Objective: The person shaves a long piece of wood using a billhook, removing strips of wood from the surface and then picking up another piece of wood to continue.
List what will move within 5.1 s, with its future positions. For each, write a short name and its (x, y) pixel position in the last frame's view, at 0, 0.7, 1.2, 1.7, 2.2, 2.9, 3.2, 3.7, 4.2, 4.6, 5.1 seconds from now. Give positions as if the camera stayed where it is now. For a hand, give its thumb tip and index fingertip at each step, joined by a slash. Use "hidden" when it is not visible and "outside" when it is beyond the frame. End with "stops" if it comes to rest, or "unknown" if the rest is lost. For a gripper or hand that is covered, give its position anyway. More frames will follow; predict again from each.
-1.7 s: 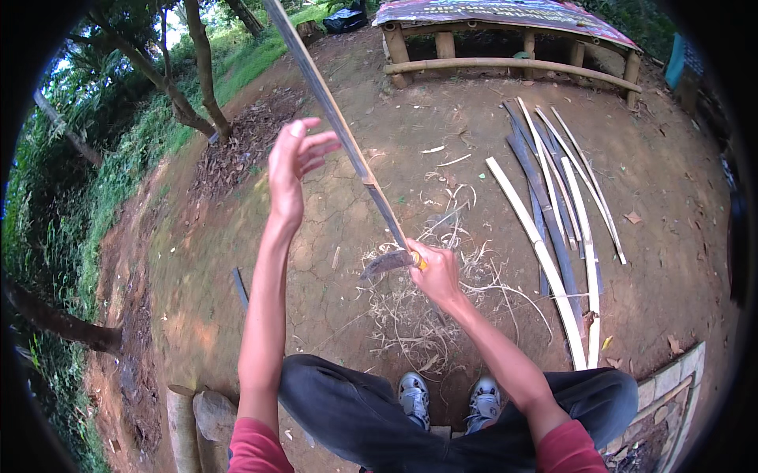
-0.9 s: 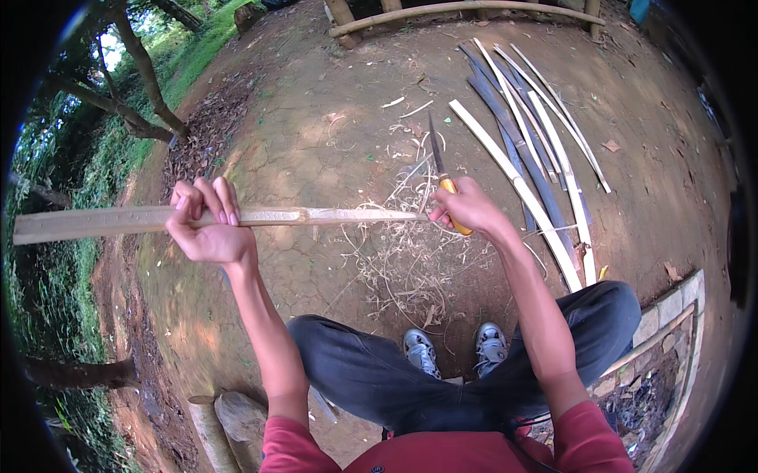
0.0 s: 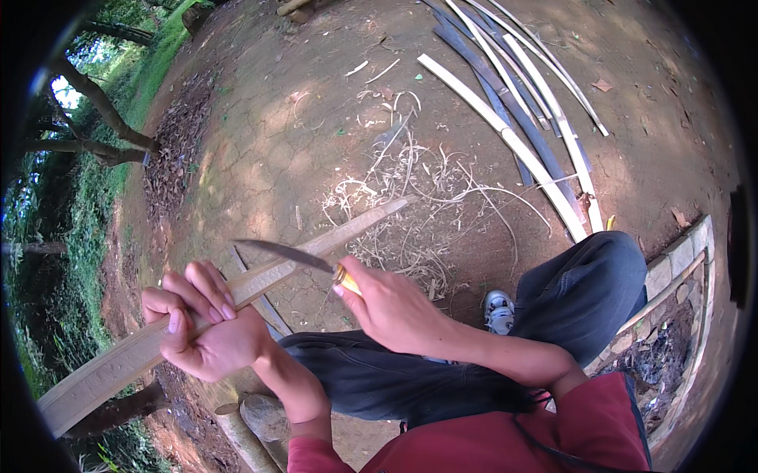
long bamboo strip: (249, 287) (252, 289) (259, 290) (280, 263) (266, 276) (264, 281) (267, 281) (261, 283) (259, 283) (264, 280) (266, 283)
billhook with yellow handle: (310, 260) (319, 265) (305, 275) (320, 259) (324, 252) (319, 254) (321, 252) (334, 231) (327, 243) (328, 238) (315, 255)
left hand: (173, 318)/(186, 320) (173, 323)/(185, 334) (168, 347)/(189, 354) (199, 312)/(210, 326) (195, 319)/(205, 324) (200, 317)/(209, 322) (206, 313)/(213, 317) (204, 310)/(206, 317) (208, 314)/(203, 319) (212, 310)/(205, 318) (217, 316)/(209, 322)
right hand: (344, 290)/(352, 276) (354, 292)/(363, 273) (352, 301)/(364, 285) (358, 283)/(364, 263) (354, 284)/(364, 267) (353, 282)/(364, 267) (359, 278)/(369, 270) (359, 257)/(372, 248) (348, 277)/(360, 263) (352, 276)/(363, 265) (351, 288)/(362, 274)

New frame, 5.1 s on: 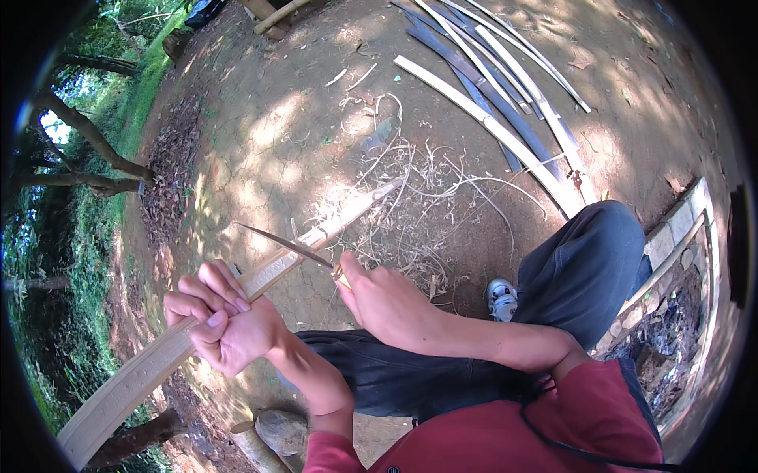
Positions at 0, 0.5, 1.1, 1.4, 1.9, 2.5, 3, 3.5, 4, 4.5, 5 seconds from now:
long bamboo strip: (258, 279) (249, 280) (235, 286) (240, 292) (247, 294) (238, 293) (237, 294) (234, 292) (231, 294) (234, 295) (231, 286)
billhook with yellow handle: (308, 254) (300, 260) (326, 237) (283, 277) (347, 219) (326, 249) (343, 221) (336, 221) (338, 224) (321, 229) (318, 230)
left hand: (212, 313)/(205, 321) (204, 309)/(195, 316) (154, 341)/(173, 323) (122, 364)/(165, 352) (129, 350)/(176, 362) (127, 341)/(170, 350) (123, 342)/(166, 350) (122, 337)/(165, 346) (124, 341)/(163, 350) (125, 339)/(165, 350) (121, 331)/(157, 343)
right hand: (346, 284)/(356, 270) (337, 287)/(344, 266) (356, 265)/(367, 247) (331, 300)/(338, 276) (366, 253)/(376, 240) (360, 269)/(372, 258) (367, 244)/(376, 230) (360, 252)/(370, 237) (360, 255)/(370, 247) (350, 261)/(361, 247) (350, 262)/(360, 253)

